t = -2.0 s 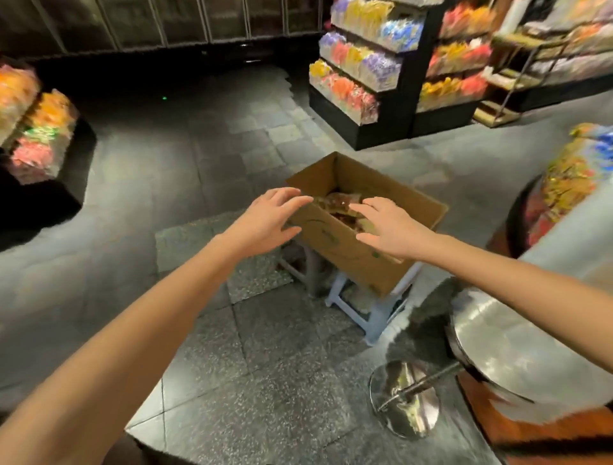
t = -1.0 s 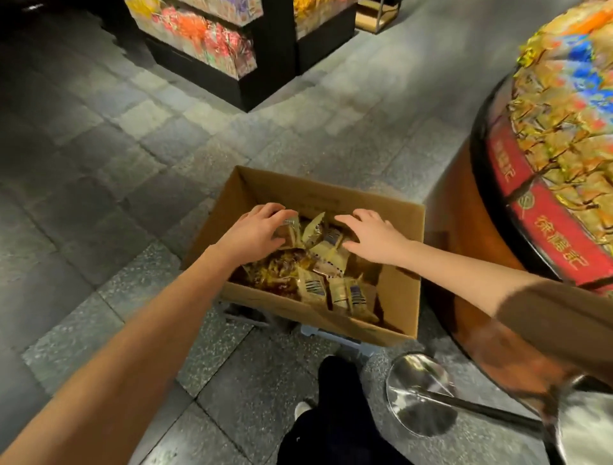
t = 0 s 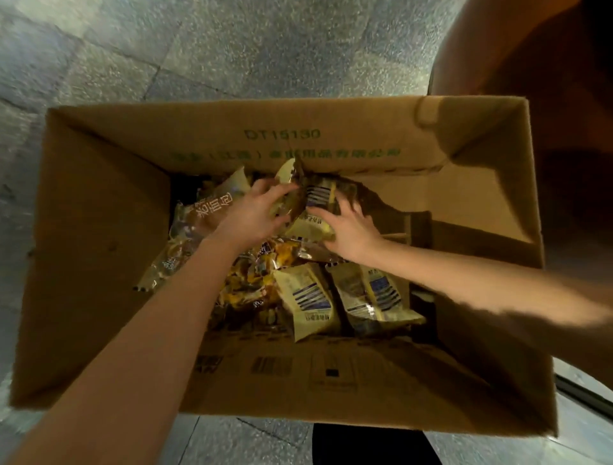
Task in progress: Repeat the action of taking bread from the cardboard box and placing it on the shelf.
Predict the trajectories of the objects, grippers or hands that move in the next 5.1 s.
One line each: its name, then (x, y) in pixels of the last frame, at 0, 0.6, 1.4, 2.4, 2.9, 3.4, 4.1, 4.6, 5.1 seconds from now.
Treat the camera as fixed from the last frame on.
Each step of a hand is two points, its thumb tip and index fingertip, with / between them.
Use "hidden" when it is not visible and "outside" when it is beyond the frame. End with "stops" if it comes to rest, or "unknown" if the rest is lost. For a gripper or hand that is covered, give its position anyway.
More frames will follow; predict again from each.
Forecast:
yellow wrapped bread pack: (290, 185) (293, 185) (293, 193) (127, 249) hidden hidden hidden hidden hidden
yellow wrapped bread pack: (320, 209) (324, 209) (335, 189) (271, 196) hidden hidden hidden hidden hidden
left hand: (288, 215)/(296, 182) (292, 210)/(298, 178) (292, 209)/(298, 181) (72, 265)/(82, 196) unknown
right hand: (323, 240)/(309, 205) (306, 243)/(311, 197) (351, 192)/(348, 176) (269, 159)/(270, 166) unknown

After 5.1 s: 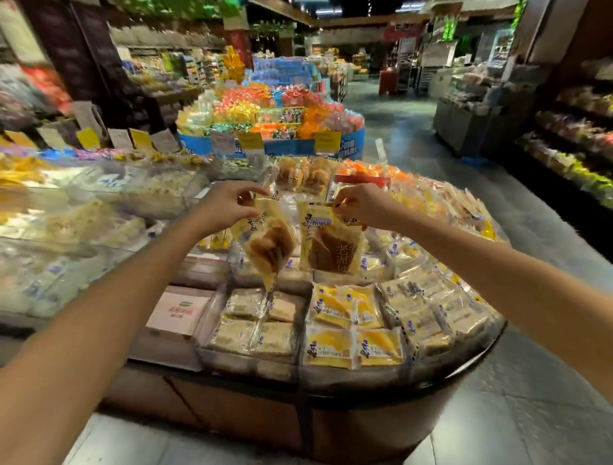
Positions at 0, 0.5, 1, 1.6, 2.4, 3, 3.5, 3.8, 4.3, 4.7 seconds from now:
yellow wrapped bread pack: (268, 242) (251, 168) (250, 158) (261, 151) (273, 165) (273, 171) (274, 176) (266, 170) (266, 170) hidden
yellow wrapped bread pack: (331, 240) (299, 179) (295, 175) (302, 172) (303, 186) (304, 190) (304, 192) (301, 196) stops
left hand: (260, 215)/(272, 197) (250, 166)/(258, 152) (257, 161)/(264, 151) (269, 165)/(280, 157) (282, 192)/(287, 166) (284, 195)/(293, 174) (283, 200)/(293, 182) (283, 184)/(290, 168) (316, 177)/(329, 155) (381, 243)/(411, 220)
right hand: (338, 209)/(337, 208) (305, 160)/(304, 160) (301, 160)/(301, 159) (308, 161)/(307, 162) (301, 182)/(307, 179) (298, 197)/(302, 184) (297, 197)/(301, 186) (305, 182)/(309, 167) (337, 180)/(347, 157) (402, 258)/(434, 236)

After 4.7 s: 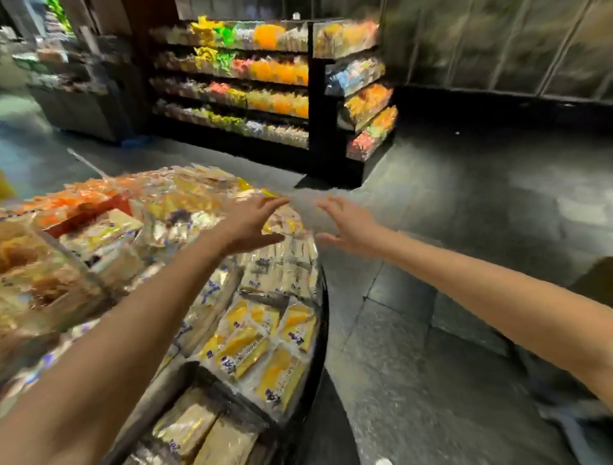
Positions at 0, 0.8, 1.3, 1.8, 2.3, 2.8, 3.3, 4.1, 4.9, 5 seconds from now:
left hand: (278, 240)/(281, 201) outside outside outside outside outside outside outside outside outside
right hand: (313, 237)/(314, 200) outside outside outside outside outside outside outside outside outside

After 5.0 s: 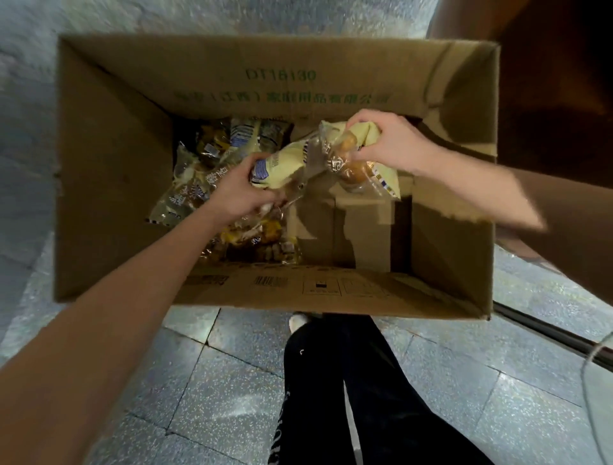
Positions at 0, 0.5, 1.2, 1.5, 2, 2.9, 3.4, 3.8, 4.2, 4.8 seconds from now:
yellow wrapped bread pack: (284, 171) (78, 209) hidden hidden hidden hidden hidden hidden hidden hidden
yellow wrapped bread pack: (357, 160) (254, 187) hidden hidden hidden hidden hidden hidden hidden hidden
left hand: (287, 198)/(273, 158) (103, 222)/(92, 174) unknown
right hand: (345, 158)/(345, 135) (231, 146)/(200, 76) unknown

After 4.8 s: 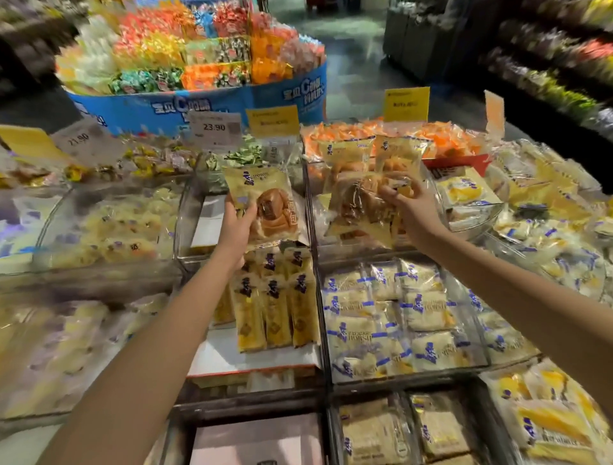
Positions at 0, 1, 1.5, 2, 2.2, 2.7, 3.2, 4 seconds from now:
yellow wrapped bread pack: (265, 205) (232, 186) (228, 183) (225, 182) (224, 183) (225, 181) (225, 180) (235, 177)
yellow wrapped bread pack: (366, 208) (278, 186) (277, 188) (273, 186) (274, 184) (270, 176) (271, 178) (280, 179)
left hand: (257, 199)/(239, 193) (219, 185)/(203, 178) (239, 193)/(199, 166) (234, 192)/(198, 160) (232, 192)/(196, 160) (232, 191)/(195, 162) (236, 191)/(207, 159) (264, 203)/(264, 166)
right hand: (377, 187)/(383, 176) (288, 195)/(287, 179) (273, 194)/(261, 155) (265, 198)/(251, 161) (269, 191)/(262, 161) (264, 171)/(279, 145) (270, 201)/(270, 155) (286, 201)/(276, 168)

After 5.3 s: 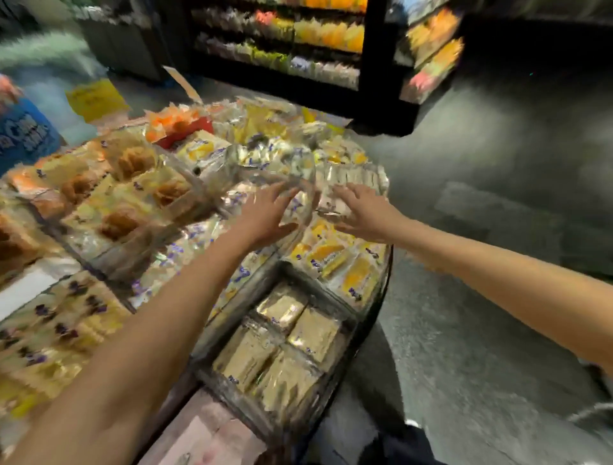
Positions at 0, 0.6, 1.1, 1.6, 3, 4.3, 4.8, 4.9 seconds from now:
left hand: (290, 229)/(292, 190) outside outside outside outside outside outside outside
right hand: (332, 226)/(331, 185) outside outside outside outside outside outside outside

